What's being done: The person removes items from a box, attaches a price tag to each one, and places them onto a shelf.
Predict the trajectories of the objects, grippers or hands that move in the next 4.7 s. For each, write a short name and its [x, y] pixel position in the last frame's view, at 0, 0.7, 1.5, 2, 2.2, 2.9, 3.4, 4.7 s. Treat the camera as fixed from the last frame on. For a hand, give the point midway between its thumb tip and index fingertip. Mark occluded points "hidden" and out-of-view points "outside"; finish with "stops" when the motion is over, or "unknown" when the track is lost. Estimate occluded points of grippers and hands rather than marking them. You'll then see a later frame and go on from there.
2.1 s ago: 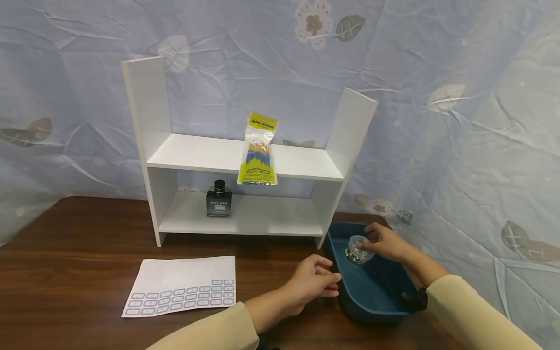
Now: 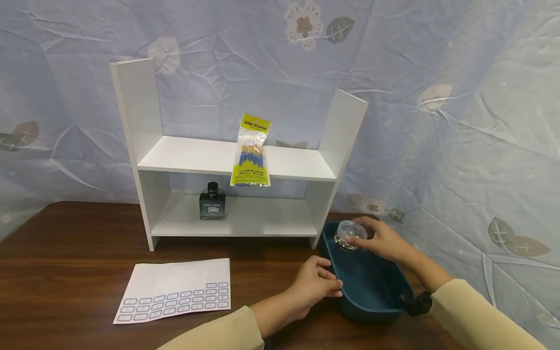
clear round plastic jar of metal tacks: [350, 235] [328, 241] [273, 275] [255, 297] [250, 298] stops
left hand: [337, 274] [306, 263] [236, 266] [195, 269] [190, 269] [186, 269] [186, 268] [194, 264]
right hand: [348, 229] [328, 234] [270, 269] [250, 292] [246, 294] stops

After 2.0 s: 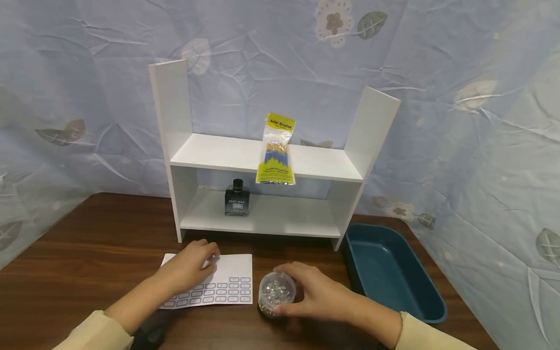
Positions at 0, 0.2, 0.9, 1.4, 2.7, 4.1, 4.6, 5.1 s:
white sheet of blue-bordered price labels: [202, 280] [202, 280] [201, 282] [202, 282] [203, 282] [234, 250] [254, 240] [270, 224]
small blue-bordered price sticker: hidden hidden hidden hidden hidden [274, 245] [294, 236] [307, 229]
left hand: [219, 263] [214, 262] [210, 263] [211, 261] [217, 258] [236, 224] [249, 214] [231, 210]
right hand: [272, 290] [268, 291] [265, 294] [265, 293] [266, 293] [279, 247] [288, 235] [300, 227]

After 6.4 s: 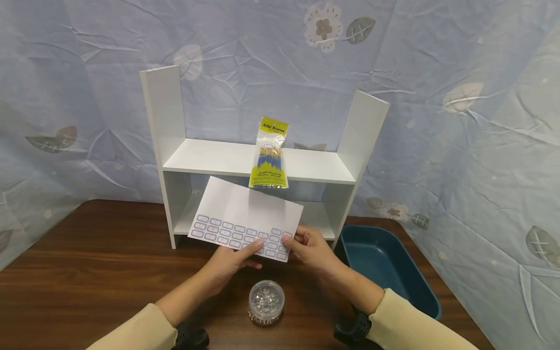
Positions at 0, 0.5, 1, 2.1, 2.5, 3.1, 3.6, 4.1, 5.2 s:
white sheet of blue-bordered price labels: [245, 219] [238, 219] [237, 219] [235, 222] [234, 222] [236, 222] [236, 223] [228, 221] [174, 275]
small blue-bordered price sticker: [287, 234] [280, 236] [278, 235] [271, 238] [270, 238] [271, 240] [271, 240] [272, 243] [277, 245]
left hand: [263, 238] [258, 234] [258, 234] [260, 239] [258, 240] [259, 241] [259, 241] [249, 240] [199, 286]
right hand: [279, 235] [280, 235] [279, 233] [275, 240] [275, 241] [275, 244] [275, 246] [276, 247] [280, 249]

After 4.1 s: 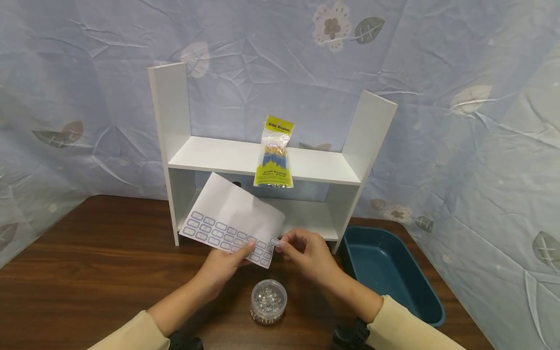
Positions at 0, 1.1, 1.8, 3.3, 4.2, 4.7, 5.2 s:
white sheet of blue-bordered price labels: [233, 220] [178, 272] [179, 281] [187, 276] stops
small blue-bordered price sticker: [276, 242] [281, 245] [282, 248] [287, 284] [279, 319] [275, 321] [272, 320]
left hand: [252, 239] [202, 284] [202, 296] [247, 300] [263, 294] [265, 292] [267, 293]
right hand: [279, 246] [284, 249] [286, 252] [291, 285] [284, 320] [280, 323] [278, 322]

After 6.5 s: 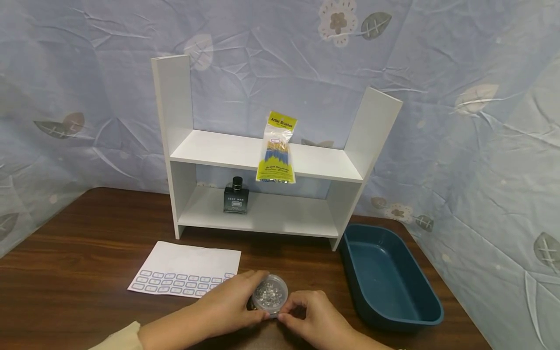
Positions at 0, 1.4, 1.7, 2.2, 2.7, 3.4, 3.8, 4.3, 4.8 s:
clear round plastic jar of metal tacks: [270, 297] [270, 296] [270, 296] [270, 296] [275, 284] [290, 237] [296, 216] [298, 210] [298, 208]
small blue-bordered price sticker: [273, 315] [273, 315] [273, 315] [273, 315] [278, 302] [291, 253] [297, 230] [301, 221] [300, 219]
left hand: [268, 293] [269, 296] [269, 296] [269, 296] [274, 281] [284, 235] [290, 214] [294, 206] [295, 203]
right hand: [276, 316] [279, 289] [275, 290] [275, 292] [280, 280] [296, 237] [302, 216] [303, 207] [303, 205]

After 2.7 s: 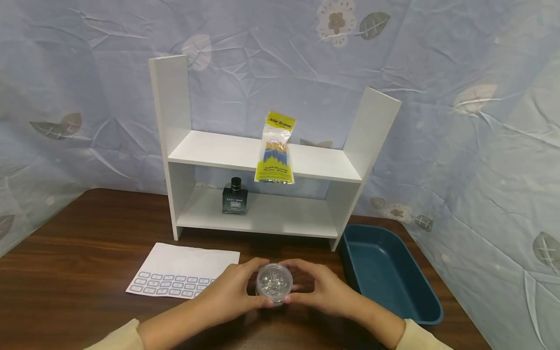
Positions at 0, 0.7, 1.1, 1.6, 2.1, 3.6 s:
clear round plastic jar of metal tacks: [274, 285] [289, 237] [295, 217] [298, 210] stops
small blue-bordered price sticker: [277, 303] [290, 254] [296, 230] [300, 222] stops
left hand: [273, 282] [283, 236] [289, 214] [293, 206] stops
right hand: [279, 281] [295, 237] [301, 216] [303, 208] stops

